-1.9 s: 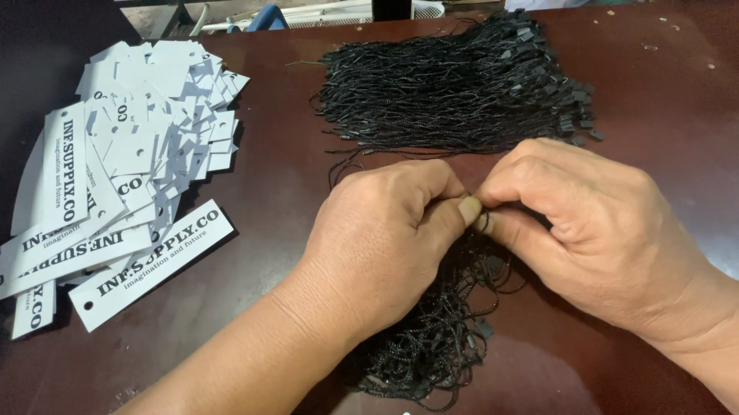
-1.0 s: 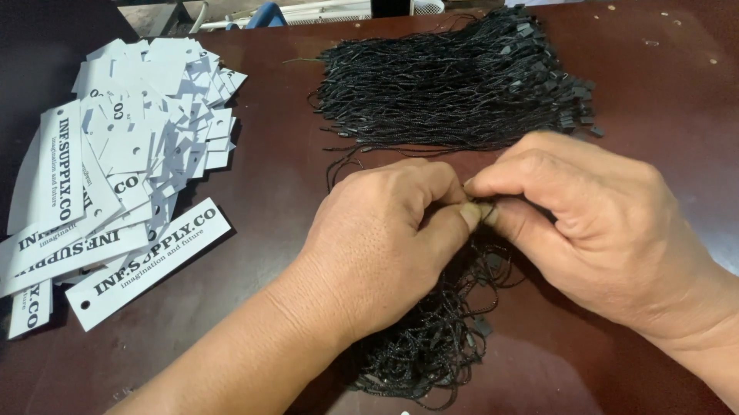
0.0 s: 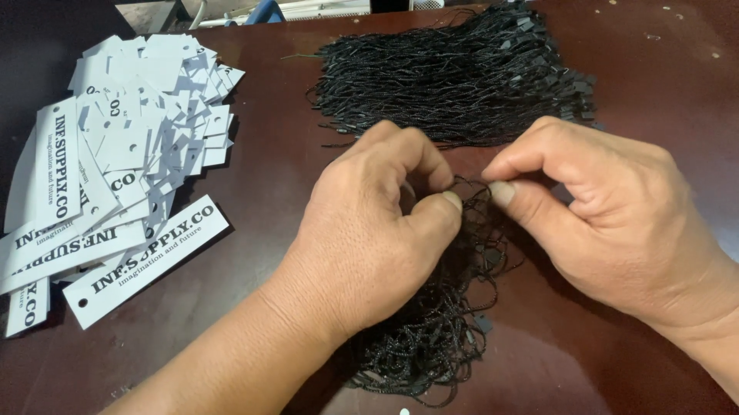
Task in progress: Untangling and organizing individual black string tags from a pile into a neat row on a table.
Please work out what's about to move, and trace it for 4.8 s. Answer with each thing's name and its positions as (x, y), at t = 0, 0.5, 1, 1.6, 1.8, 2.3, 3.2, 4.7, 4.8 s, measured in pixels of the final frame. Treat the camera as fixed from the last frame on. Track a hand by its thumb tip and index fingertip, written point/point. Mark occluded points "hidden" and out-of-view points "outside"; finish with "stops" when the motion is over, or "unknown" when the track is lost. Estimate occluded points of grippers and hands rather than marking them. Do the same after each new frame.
black string tag: (472, 191) (473, 201) (472, 203) (478, 201) (484, 184) (465, 190) (488, 150) (465, 144) (468, 143)
left hand: (439, 202)/(437, 205) (488, 214)/(480, 200) (452, 197)/(446, 219) (462, 201)/(457, 222) (439, 194)/(440, 217) (524, 221)/(486, 97) (447, 174)/(437, 198) (343, 141)/(330, 161) (340, 139)/(330, 157)
right hand: (493, 182)/(493, 184) (484, 196)/(486, 197) (479, 189)/(483, 183) (496, 166)/(494, 163) (514, 142)/(518, 136) (475, 179)/(478, 179) (580, 114)/(567, 127) (594, 117)/(594, 130) (600, 114)/(605, 127)

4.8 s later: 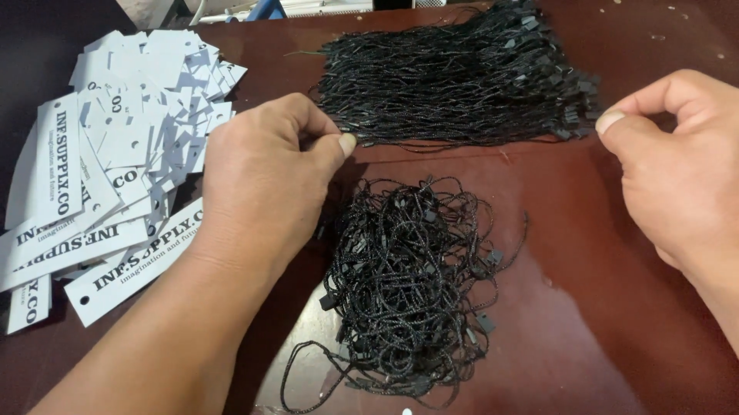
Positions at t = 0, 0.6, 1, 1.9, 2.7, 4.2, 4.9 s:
left hand: (345, 136)/(334, 154) (340, 135)/(331, 159) (325, 147)/(326, 167) (343, 156)/(333, 172) (347, 133)/(334, 147) (373, 175)/(363, 194) (447, 221)/(428, 229)
right hand: (606, 113)/(611, 126) (622, 105)/(623, 101) (593, 118)/(579, 111) (594, 136)/(589, 142) (604, 117)/(592, 124) (601, 114)/(593, 118) (548, 132)/(546, 154)

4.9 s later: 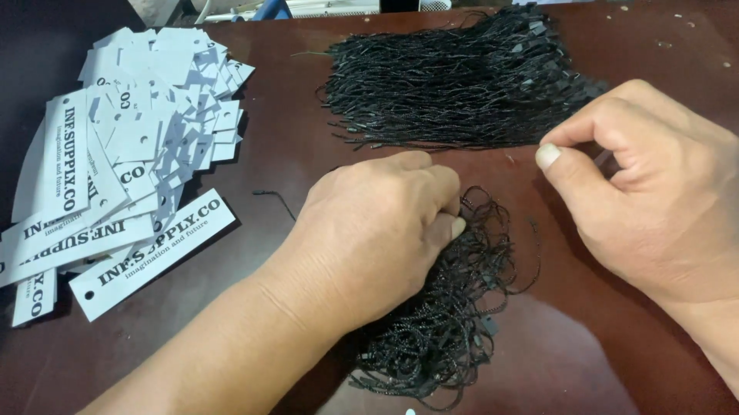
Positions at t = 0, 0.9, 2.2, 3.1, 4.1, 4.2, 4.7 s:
black string tag: (464, 217) (484, 190) (481, 201) (494, 164) (506, 171) (504, 188) (490, 170)
left hand: (451, 222)/(432, 230) (469, 192)/(465, 189) (489, 235)/(520, 164) (459, 143)/(464, 183) (456, 133)/(466, 131) (496, 163)/(486, 107) (469, 176)/(460, 198)
right hand: (554, 136)/(551, 157) (485, 198)/(493, 184) (473, 204)/(499, 185) (536, 147)/(531, 146) (521, 163)/(528, 148) (507, 180)/(518, 161) (513, 172)/(508, 154)

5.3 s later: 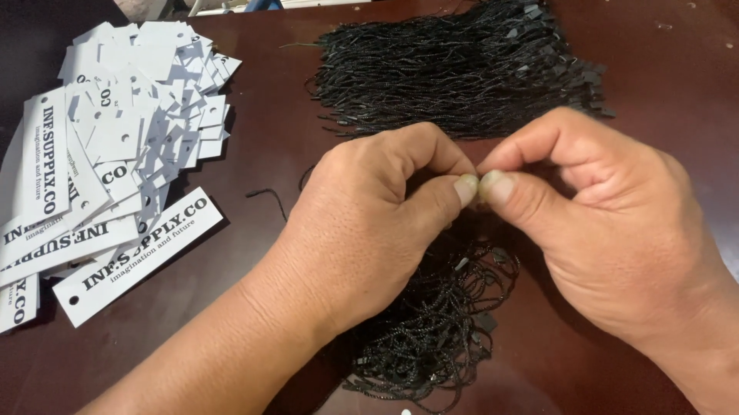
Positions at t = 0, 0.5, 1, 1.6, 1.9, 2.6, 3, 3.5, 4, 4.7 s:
black string tag: (479, 190) (508, 156) (523, 172) (474, 195) (467, 199) (494, 189) (497, 175) (487, 124) (471, 131) (464, 133)
left hand: (468, 181)/(466, 202) (449, 174)/(439, 199) (478, 230)/(390, 259) (582, 272)/(530, 104) (531, 247)/(531, 167) (461, 199)/(484, 204) (464, 196)/(493, 186) (402, 131)/(417, 109) (338, 124)/(348, 127) (335, 134)/(340, 136)
right hand: (483, 180)/(489, 181) (570, 122)/(596, 104) (563, 118)/(593, 100) (474, 197)/(492, 188) (472, 190)/(490, 196) (512, 155)/(517, 132) (537, 125)/(525, 121) (612, 92)/(613, 84) (609, 109)/(600, 110) (601, 116)/(592, 131)

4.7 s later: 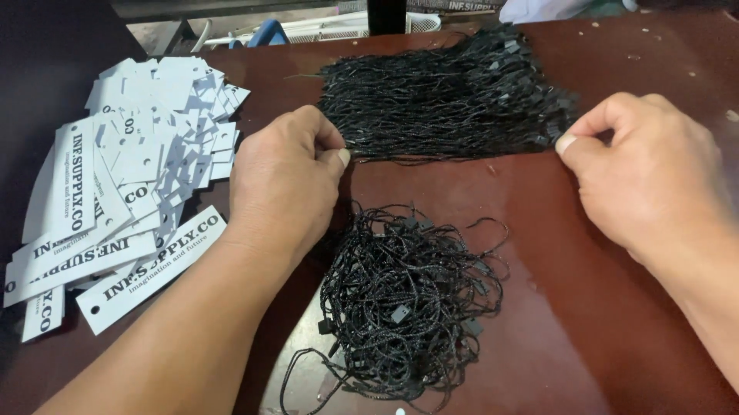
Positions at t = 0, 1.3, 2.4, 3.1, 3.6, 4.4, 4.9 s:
black string tag: hidden hidden (456, 203) (474, 176) (487, 156) (448, 158) (441, 157)
left hand: (335, 157)/(339, 159) (361, 148)/(358, 156) (443, 197)/(443, 178) (466, 207)/(447, 223) (406, 157)/(396, 178) (361, 142)/(362, 168) (346, 156)/(344, 177)
right hand: (576, 139)/(569, 153) (544, 139)/(538, 142) (455, 210)/(477, 202) (526, 139)/(536, 134) (584, 127)/(602, 118) (542, 154)/(538, 159) (545, 146)/(549, 155)

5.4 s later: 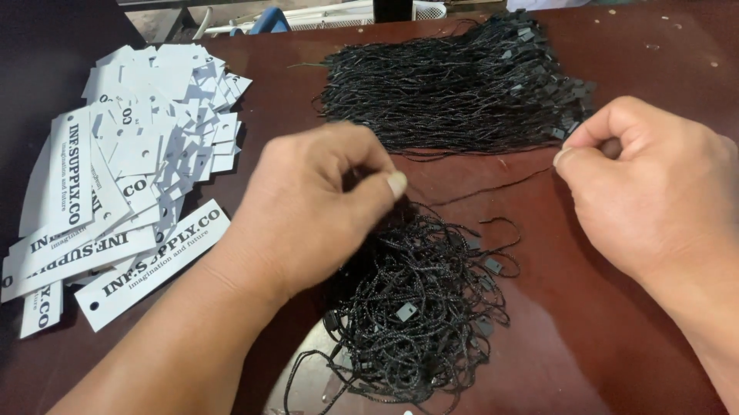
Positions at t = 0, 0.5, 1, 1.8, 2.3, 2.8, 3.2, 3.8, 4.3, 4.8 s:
black string tag: (479, 159) (457, 154) (456, 154) (467, 153) (464, 148) (467, 143) (460, 151) hidden hidden hidden
black string tag: hidden hidden hidden hidden hidden hidden hidden (469, 242) (464, 205) (471, 196)
left hand: (398, 178)/(386, 202) (349, 153)/(352, 166) (352, 155)/(352, 166) (352, 155)/(356, 165) (355, 145)/(344, 154) (342, 121)/(339, 134) (463, 220)/(464, 222) (454, 243)/(449, 244) (455, 183)/(446, 189) (462, 193)/(481, 146)
right hand: (579, 154)/(567, 161) (576, 152)/(571, 163) (570, 145)/(570, 151) (580, 148)/(588, 155) (576, 132)/(589, 149) (601, 124)/(604, 129) (571, 137)/(575, 131) (570, 135)/(573, 139) (553, 134)/(548, 133) (466, 205)/(467, 179)

